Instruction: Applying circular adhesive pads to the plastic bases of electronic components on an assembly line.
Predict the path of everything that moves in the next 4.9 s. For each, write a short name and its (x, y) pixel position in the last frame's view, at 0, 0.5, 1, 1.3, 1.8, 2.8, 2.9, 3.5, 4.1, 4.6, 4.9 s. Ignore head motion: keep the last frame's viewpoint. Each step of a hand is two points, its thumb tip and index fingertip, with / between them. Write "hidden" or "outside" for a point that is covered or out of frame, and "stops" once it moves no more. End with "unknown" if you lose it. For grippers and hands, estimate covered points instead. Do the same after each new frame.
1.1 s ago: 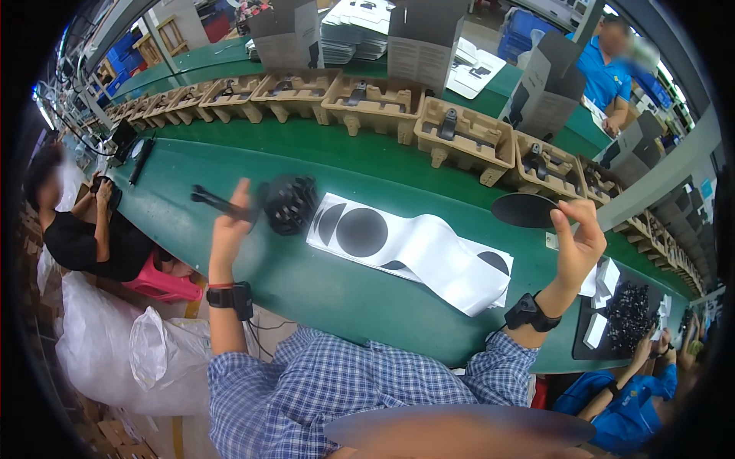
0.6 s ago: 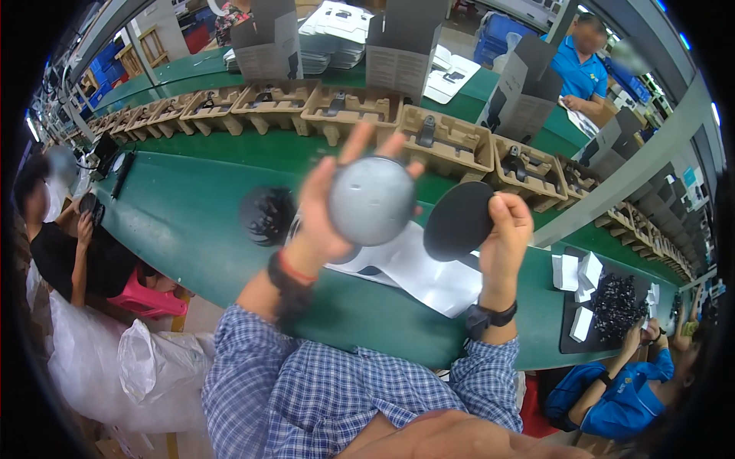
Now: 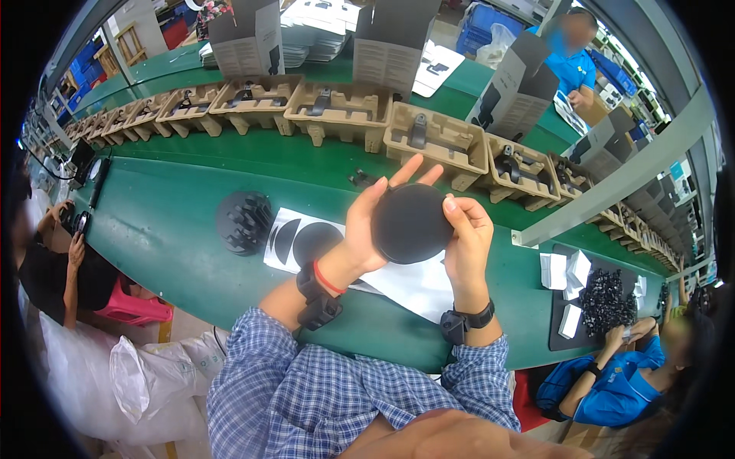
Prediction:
round black plastic base with clip arm: (398, 225) (402, 221) (370, 213) (357, 214) (362, 211) (485, 148) (475, 148) (440, 127) hidden hidden hidden
black circular adhesive pad: (412, 224) (406, 223) (372, 214) (358, 215) (364, 211) (485, 149) (475, 149) hidden hidden hidden hidden
white backing sheet: (411, 281) (411, 281) (411, 281) (411, 281) (411, 281) (411, 281) (411, 281) (411, 281) (305, 245) (307, 248) (274, 269)
black circular adhesive pad: hidden hidden hidden hidden hidden hidden hidden hidden (239, 248) (234, 283) (321, 239)
right hand: (449, 204)/(448, 201) (444, 205)/(443, 204) (410, 195)/(412, 195) (394, 202)/(403, 190) (371, 247)/(403, 238) (486, 146)/(496, 140) (473, 147)/(479, 138) (431, 124)/(437, 121) (287, 250)/(290, 229) (247, 272)/(234, 255) (340, 257)/(354, 245)

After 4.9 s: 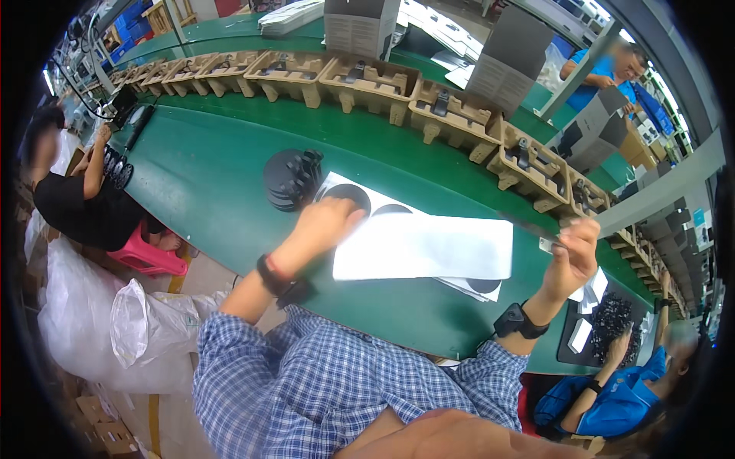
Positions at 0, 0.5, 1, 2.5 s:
black circular adhesive pad: (531, 228) (491, 214) (485, 200) (451, 187)
round black plastic base with clip arm: (289, 177) (292, 175) (324, 141) (442, 214)
left hand: (358, 213)/(349, 209) (279, 191)/(299, 150) (319, 133)/(337, 68) (447, 177)/(465, 145)
right hand: (547, 243)/(558, 236) (511, 217)/(522, 209) (516, 195)/(519, 189) (482, 178)/(484, 172)

